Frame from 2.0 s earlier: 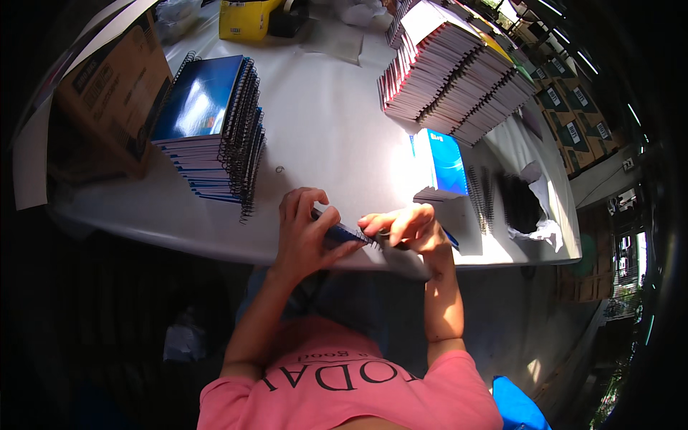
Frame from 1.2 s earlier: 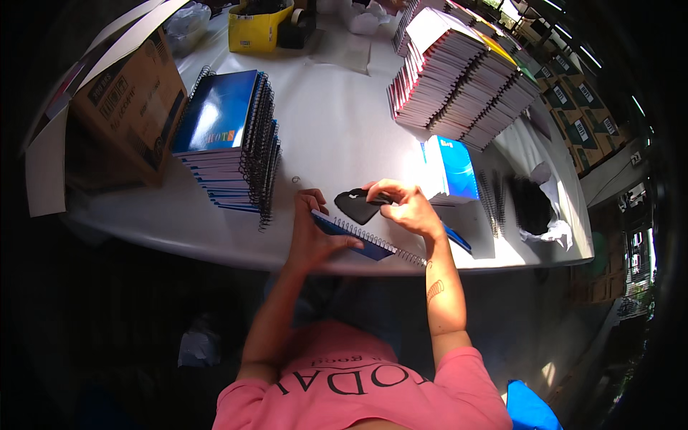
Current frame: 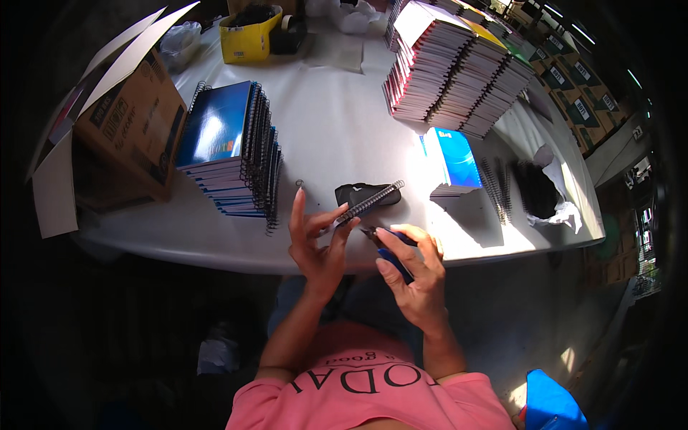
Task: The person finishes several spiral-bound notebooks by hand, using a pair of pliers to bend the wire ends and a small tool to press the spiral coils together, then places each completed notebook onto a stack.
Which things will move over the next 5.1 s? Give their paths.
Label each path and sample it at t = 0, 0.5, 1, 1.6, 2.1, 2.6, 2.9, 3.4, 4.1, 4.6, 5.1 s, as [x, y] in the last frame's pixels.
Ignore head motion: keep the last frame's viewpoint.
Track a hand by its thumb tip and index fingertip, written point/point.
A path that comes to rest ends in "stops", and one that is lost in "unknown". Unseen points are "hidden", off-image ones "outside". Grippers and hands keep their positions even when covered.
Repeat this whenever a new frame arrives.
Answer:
blue notebook: [360, 210] [365, 210] [374, 209] [296, 82] [195, 141] [220, 121] [218, 119] [213, 121] stops
blue notebook: [457, 158] [457, 158] [457, 158] [457, 158] [457, 158] [457, 158] [460, 159] [472, 165] [369, 226] stops
blue-handled pliers: [389, 248] [370, 270] [445, 230] [459, 234] stops
black spiral coil: [369, 202] [372, 201] [378, 189] [273, 75] [264, 96] [254, 121] [243, 115] stops
black spiral coil: hidden hidden hidden hidden hidden hidden hidden hidden hidden [432, 225] [425, 242]
left hand: [348, 224]/[296, 192] [349, 229]/[309, 204] [332, 206]/[318, 186] [186, 171]/[148, 155] [218, 172]/[178, 141] [219, 162]/[194, 144] [227, 157]/[197, 145] [373, 303]/[330, 288] [404, 236]/[386, 223] [398, 237]/[380, 223] [404, 242]/[380, 218]
right hand: [378, 264]/[380, 236] [386, 255]/[358, 248] [437, 234]/[451, 217] [334, 27]/[320, 15] [190, 133]/[159, 136] [314, 90]/[330, 47] [454, 176]/[473, 153] [477, 188]/[490, 161] [489, 176]/[488, 161] [424, 229]/[421, 218] [414, 239]/[410, 222]

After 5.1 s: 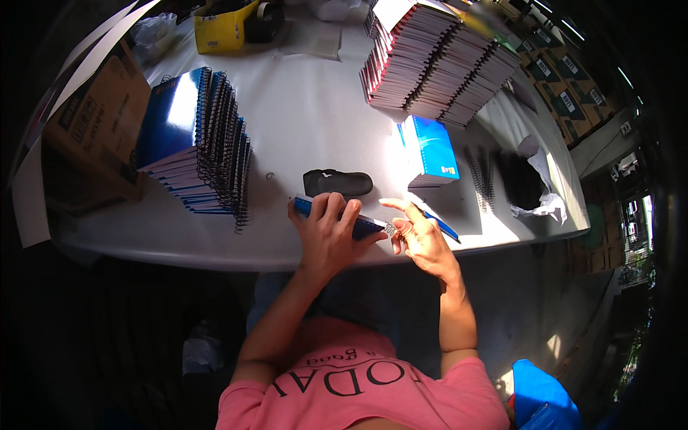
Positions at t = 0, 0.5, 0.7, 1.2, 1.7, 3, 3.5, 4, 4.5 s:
blue notebook: [341, 217] [332, 225] [333, 229] [333, 230] [322, 225] [337, 224] [337, 203] [339, 203] [331, 196]
black rubber coil tool: [337, 183] [337, 183] [335, 183] [396, 248] [360, 226] [341, 189] stops
blue-handled pliers: [439, 223] [439, 223] [439, 223] [439, 223] [439, 223] [424, 223] [356, 236] [339, 264] [413, 223]
black spiral coil: [402, 235] [402, 249] [398, 258] [404, 262] [402, 253] [349, 208] [351, 193] [349, 193] [335, 171]
left hand: [381, 236]/[354, 212] [367, 241]/[341, 218] [356, 245]/[326, 224] [356, 243]/[325, 224] [356, 245]/[320, 216] [319, 211]/[287, 181] [329, 215]/[275, 182] [320, 221]/[269, 188] [288, 204]/[250, 176]
right hand: [391, 233]/[386, 215] [387, 205]/[373, 183] [355, 192]/[351, 176] [392, 235]/[387, 228] [381, 229]/[371, 219] [421, 230]/[437, 204] [348, 255]/[347, 222] [352, 256]/[331, 239] [399, 222]/[413, 199]

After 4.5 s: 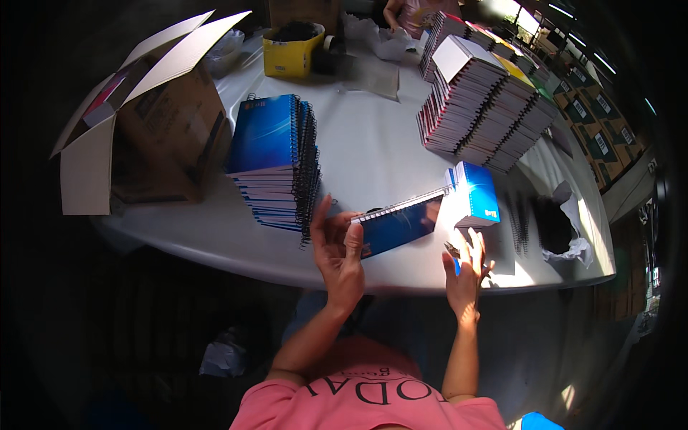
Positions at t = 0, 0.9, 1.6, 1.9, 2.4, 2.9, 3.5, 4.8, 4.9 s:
blue notebook: [398, 225] [280, 129] [268, 130] stops
blue notebook: [480, 192] [480, 192] [485, 195] [460, 206] [370, 265] [375, 262] stops
black spiral coil: [402, 204] [314, 131] [300, 131] stops
black spiral coil: hidden hidden hidden hidden hidden [438, 261] [429, 272] [432, 274] [436, 277]
left hand: [358, 227]/[327, 199] [245, 153]/[242, 133] [289, 267]/[237, 212] [414, 226]/[400, 201] [394, 281]/[386, 264] [409, 269]/[391, 258] [413, 269]/[392, 258] [414, 275]/[391, 255] [412, 274]/[389, 252]
right hand: [444, 256]/[458, 237] [301, 77]/[293, 89] [489, 210]/[497, 210] [463, 235]/[475, 229] [503, 212]/[509, 202] [437, 262]/[434, 252] [434, 273]/[421, 269] [425, 273]/[420, 261] [425, 271]/[421, 256]

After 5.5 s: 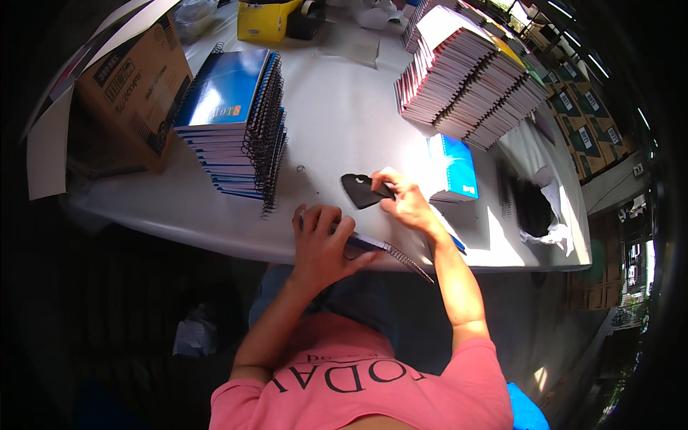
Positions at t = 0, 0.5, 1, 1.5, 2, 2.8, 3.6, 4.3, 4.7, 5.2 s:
blue notebook: [346, 236] [351, 241] [352, 244] [339, 236] [353, 244] [359, 237] [363, 202] [364, 206] [310, 88] [214, 94]
black rubber coil tool: [364, 190] [381, 218] [415, 245] [379, 268] [343, 246] [353, 177] stops
blue-handled pliers: [453, 236] [453, 236] [453, 236] [453, 236] [453, 236] [453, 236] [381, 251] [449, 244] stops
black spiral coil: [410, 263] [402, 257] [390, 246] [394, 253] [398, 259] [372, 230] [375, 195] [362, 182] [287, 51] [278, 67]
left hand: [375, 253]/[349, 229] [362, 249]/[342, 229] [363, 246]/[335, 224] [363, 246]/[320, 212] [362, 241]/[316, 209] [341, 225]/[332, 210] [349, 228]/[350, 215] [317, 205]/[313, 185] [183, 158]/[145, 133] [206, 137]/[181, 105]
right hand: [385, 208]/[382, 190] [402, 233]/[388, 222] [407, 232]/[391, 224] [391, 239]/[376, 231] [370, 234]/[352, 230] [415, 215]/[417, 191] [369, 266]/[370, 240] [408, 230]/[428, 204] [365, 63]/[386, 32] [196, 85]/[167, 88]

